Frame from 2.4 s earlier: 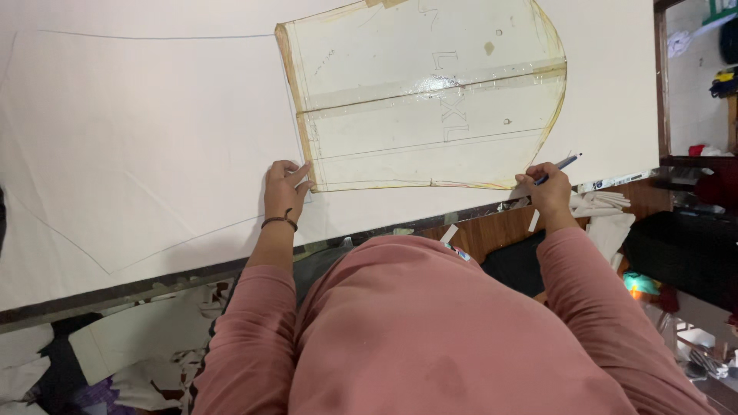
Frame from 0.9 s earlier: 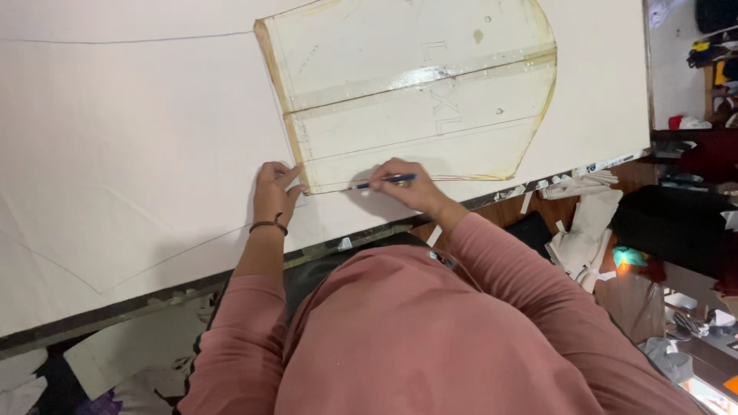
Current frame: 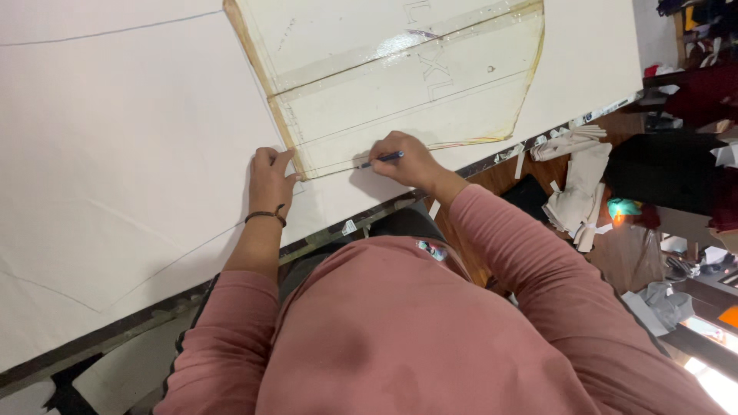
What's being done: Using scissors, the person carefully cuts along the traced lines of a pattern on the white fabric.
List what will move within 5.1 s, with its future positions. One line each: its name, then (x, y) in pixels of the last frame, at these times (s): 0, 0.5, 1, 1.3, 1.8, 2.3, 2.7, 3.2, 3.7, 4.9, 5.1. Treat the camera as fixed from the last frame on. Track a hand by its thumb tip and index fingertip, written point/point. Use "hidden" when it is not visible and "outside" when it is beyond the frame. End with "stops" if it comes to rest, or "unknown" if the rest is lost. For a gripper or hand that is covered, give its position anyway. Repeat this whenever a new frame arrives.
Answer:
blue pencil: (382, 159) (525, 132) (484, 47) outside (251, 7) outside outside outside outside outside (575, 2)
left hand: (299, 178)/(293, 154) (297, 179)/(289, 157) (296, 140)/(292, 130) (306, 82)/(288, 52) (294, 61)/(278, 32) (284, 55)/(276, 35) (293, 65)/(269, 5) (308, 66)/(277, 12) (308, 81)/(276, 21) (316, 58)/(283, 1) (311, 58)/(284, 1)
right hand: (370, 165)/(370, 157) (513, 135)/(512, 132) (465, 61)/(466, 51) (287, 10)/(287, 9) (246, 17)/(243, 16) outside outside outside outside outside (565, 5)/outside

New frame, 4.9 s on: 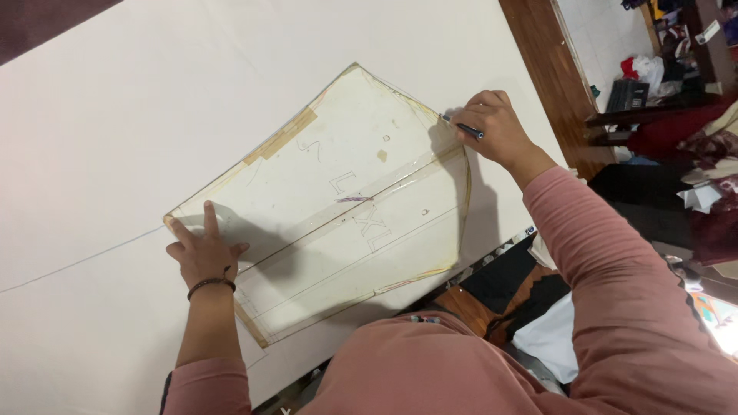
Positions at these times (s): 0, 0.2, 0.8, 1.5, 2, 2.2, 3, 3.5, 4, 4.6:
cream sleeve pattern template: (339, 212) (339, 212) (339, 212) (338, 215) (335, 221) (335, 221) (335, 221) (335, 221) (335, 221) (303, 270)
blue pencil: (464, 127) (480, 149) (477, 254) (472, 153) (437, 84) (387, 111) outside (107, 412) (354, 310) (353, 281)
left hand: (246, 243)/(206, 203) (241, 245)/(206, 204) (244, 246)/(206, 204) (247, 247)/(206, 211) (257, 314)/(227, 301) (246, 350)/(225, 341) outside outside (242, 307)/(233, 289) (204, 355)/(201, 340)
right hand: (455, 130)/(454, 124) (473, 153)/(474, 147) (472, 254)/(472, 254) (450, 152)/(457, 149) (415, 82)/(415, 77) (358, 114)/(359, 109) outside outside (327, 340)/(325, 323) (314, 342)/(315, 304)

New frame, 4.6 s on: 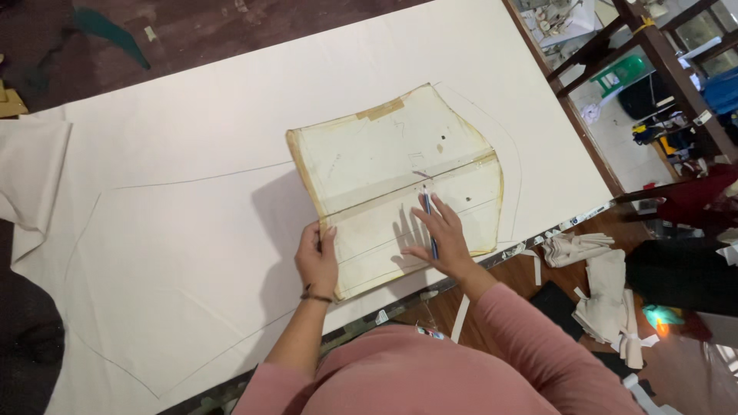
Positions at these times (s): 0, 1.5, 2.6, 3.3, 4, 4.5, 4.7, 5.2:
cream sleeve pattern template: (404, 188) outside outside hidden hidden hidden hidden hidden
blue pencil: (430, 224) hidden outside hidden hidden hidden hidden hidden
black scissors: hidden hidden (232, 343) (383, 347) (377, 332) (372, 321) (367, 309) (361, 299)
left hand: (328, 229)/(324, 225) outside outside/(118, 411) (295, 378)/(297, 347) (292, 379)/(298, 350) (290, 375)/(299, 351) (291, 375)/(298, 352) (291, 369)/(300, 352)
right hand: (401, 251)/(410, 211) outside (222, 382)/(238, 373) (378, 375)/(388, 381) (372, 362)/(385, 364) (364, 348)/(380, 354) (356, 335)/(373, 347) (349, 321)/(368, 331)

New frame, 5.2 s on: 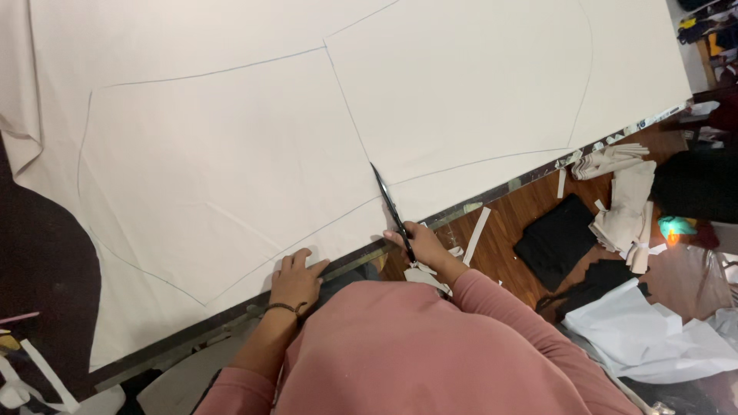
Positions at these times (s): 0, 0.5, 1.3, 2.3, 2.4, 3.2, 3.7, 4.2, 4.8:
black scissors: (393, 211) (384, 189) (368, 152) (417, 181) (417, 182) (396, 192) (366, 206) (351, 218) (318, 232)
left hand: (320, 279)/(326, 263) (318, 277)/(326, 265) (315, 272)/(330, 265) (397, 250)/(385, 229) (399, 249)/(385, 229) (399, 245)/(387, 227) (397, 240)/(386, 223) (391, 242)/(379, 229) (350, 260)/(329, 250)
right hand: (382, 233)/(400, 244) (370, 209)/(388, 224) (353, 170)/(372, 188) (436, 197)/(445, 177) (432, 196)/(443, 177) (415, 208)/(425, 186) (389, 222)/(399, 200) (371, 235)/(383, 213) (340, 249)/(352, 226)

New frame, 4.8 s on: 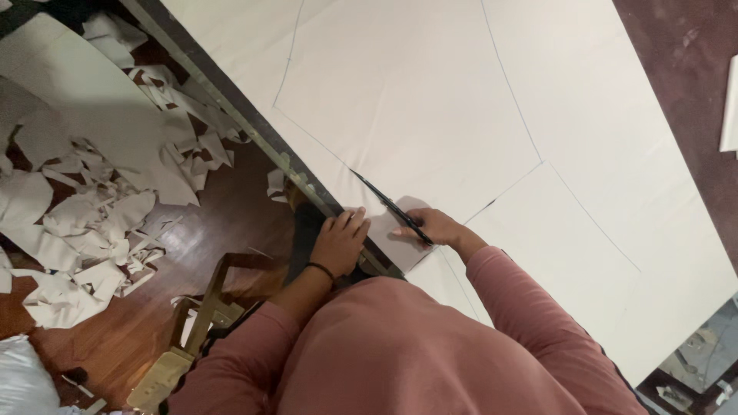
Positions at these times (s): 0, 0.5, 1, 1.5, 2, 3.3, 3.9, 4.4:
black scissors: (393, 207) (376, 192) (373, 194) (361, 180) (336, 159) (303, 158) (258, 143) (260, 135)
left hand: (364, 243)/(369, 220) (359, 226)/(360, 206) (340, 216)/(341, 187) (338, 216)/(340, 189) (336, 216)/(337, 187) (267, 142)/(272, 134) (236, 112)/(260, 107) (237, 118)/(259, 108)
right hand: (388, 236)/(407, 237) (372, 221)/(390, 224) (369, 219)/(389, 222) (356, 207)/(377, 209) (332, 186)/(354, 190) (290, 179)/(309, 195) (223, 147)/(231, 177) (229, 141)/(238, 172)

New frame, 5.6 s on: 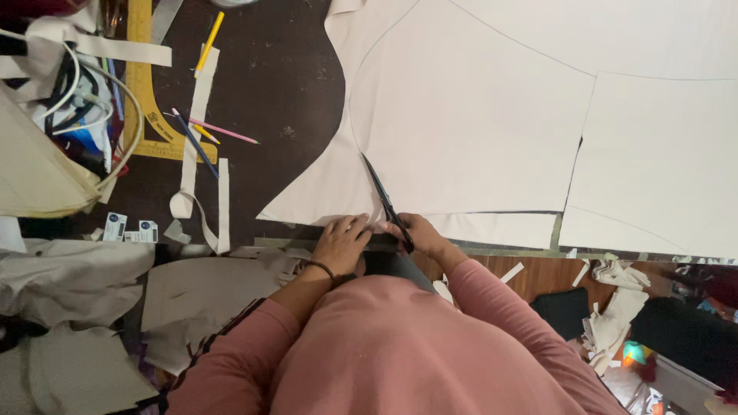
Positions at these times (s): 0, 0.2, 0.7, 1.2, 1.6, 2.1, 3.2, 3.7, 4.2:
black scissors: (386, 202) (387, 202) (372, 181) (360, 172) (352, 158) (343, 132) (589, 194) (599, 163) (603, 150)
left hand: (364, 246)/(369, 233) (362, 249)/(366, 235) (331, 230)/(336, 208) (323, 237)/(331, 212) (319, 236)/(328, 212) (309, 233)/(316, 211) (519, 189)/(521, 159) (522, 191)/(527, 156) (522, 190)/(527, 155)
right hand: (378, 226)/(393, 237) (378, 224)/(392, 234) (359, 201)/(373, 217) (346, 186)/(357, 203) (336, 167)/(343, 187) (325, 130)/(324, 162) (574, 206)/(569, 227) (593, 168)/(582, 191) (595, 153)/(587, 177)

